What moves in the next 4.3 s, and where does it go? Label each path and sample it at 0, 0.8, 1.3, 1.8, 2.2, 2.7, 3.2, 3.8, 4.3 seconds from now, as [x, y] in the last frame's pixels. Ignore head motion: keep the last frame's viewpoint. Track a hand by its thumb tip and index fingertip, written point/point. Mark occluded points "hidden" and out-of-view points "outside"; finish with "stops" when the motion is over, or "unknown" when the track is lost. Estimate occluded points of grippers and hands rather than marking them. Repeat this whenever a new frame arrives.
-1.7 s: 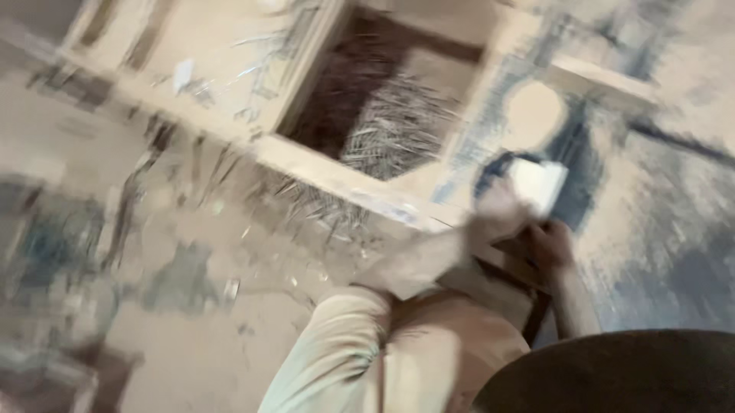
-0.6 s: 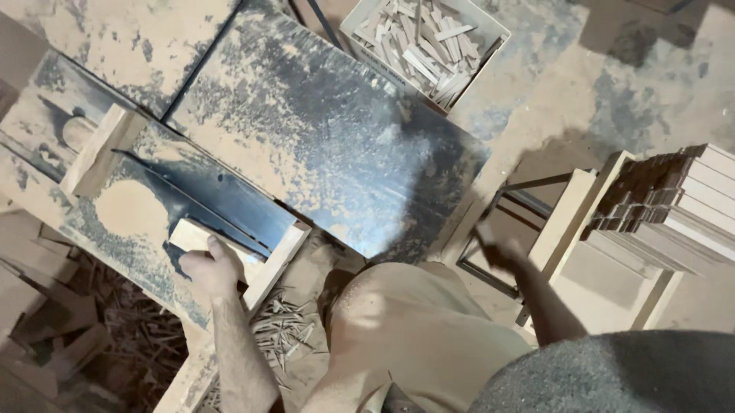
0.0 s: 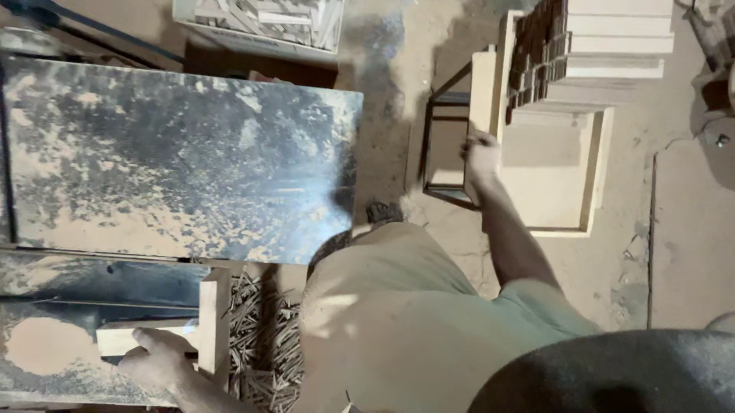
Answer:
pale wooden guide block: [144, 337] [144, 343] [146, 345] [144, 344] [154, 317] [168, 294] [170, 298] [178, 289] [176, 301]
short wooden slat: [473, 151] [612, 73] hidden hidden hidden hidden hidden hidden hidden
short wooden slat: hidden hidden [620, 74] [618, 74] [362, 126] [290, 151] [279, 173] [220, 195] [186, 267]
left hand: [136, 332]/[141, 351] [136, 335]/[139, 356] [138, 336]/[139, 358] [143, 331]/[140, 351] [151, 308]/[158, 328] [157, 286]/[157, 308] [162, 287]/[160, 310] [170, 279]/[164, 303] [147, 300]/[123, 317]
right hand: [469, 130]/[469, 126] [594, 76]/[588, 70] [606, 60]/[601, 59] [603, 73]/[603, 70] [380, 127]/[382, 128] [286, 160]/[273, 150] [278, 177]/[268, 177] [213, 196]/[216, 185] [191, 263]/[186, 255]

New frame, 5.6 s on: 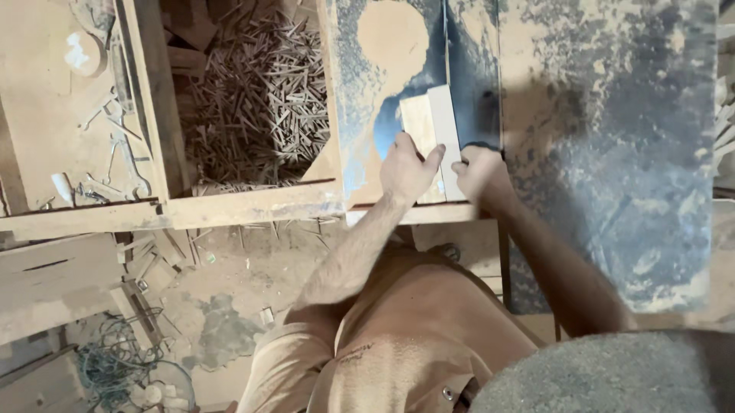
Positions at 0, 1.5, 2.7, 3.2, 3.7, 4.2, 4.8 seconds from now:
pale wooden guide block: [421, 143] outside [428, 119] [445, 105] [435, 114] [398, 128] [378, 116]
table saw sled with wooden fences: [419, 86] outside [419, 76] stops
short wooden slat: [447, 142] outside [452, 117] [470, 110] [462, 115] outside [671, 279]
thin wooden offcut: hidden hidden [507, 119] [477, 119] hidden hidden hidden
left hand: [442, 149]/[411, 149] outside [448, 125]/[412, 120] [459, 119]/[428, 114] [453, 139]/[427, 132] [415, 134]/[388, 136] [388, 126]/[354, 125]
right hand: [457, 165]/[466, 166] [493, 53]/[488, 47] [489, 141]/[508, 133] [481, 139]/[476, 144] [461, 139]/[461, 135] [708, 281]/[711, 270] [669, 298]/[676, 293]

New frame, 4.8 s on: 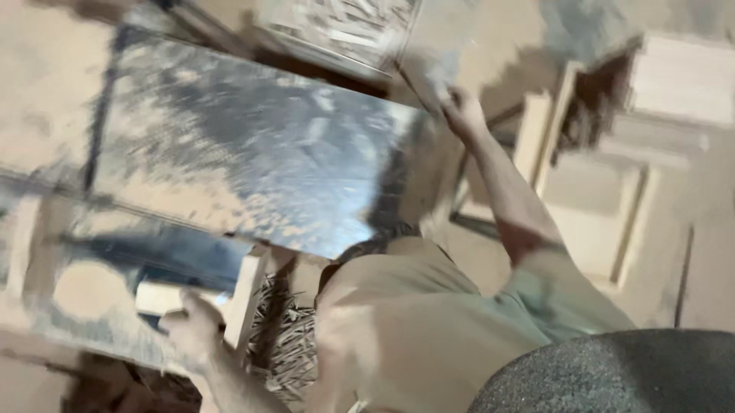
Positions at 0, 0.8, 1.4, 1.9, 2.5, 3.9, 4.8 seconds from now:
pale wooden guide block: [178, 301] [162, 314] [168, 313] [185, 282] [195, 262] [211, 268] [213, 282]
short wooden slat: [427, 89] [608, 167] hidden hidden hidden hidden hidden
short wooden slat: hidden hidden [585, 178] [366, 170] [332, 137] [210, 220] [221, 254]
left hand: [186, 298]/[181, 322] [166, 304]/[166, 329] [175, 299]/[175, 319] [193, 273]/[187, 296] [198, 251]/[192, 275] [221, 260]/[213, 280] [177, 257]/[165, 253]
right hand: [442, 98]/[442, 89] [591, 158]/[583, 150] [587, 174]/[580, 166] [385, 163]/[376, 158] [322, 135]/[319, 113] [205, 213]/[205, 211] [241, 248]/[240, 242]

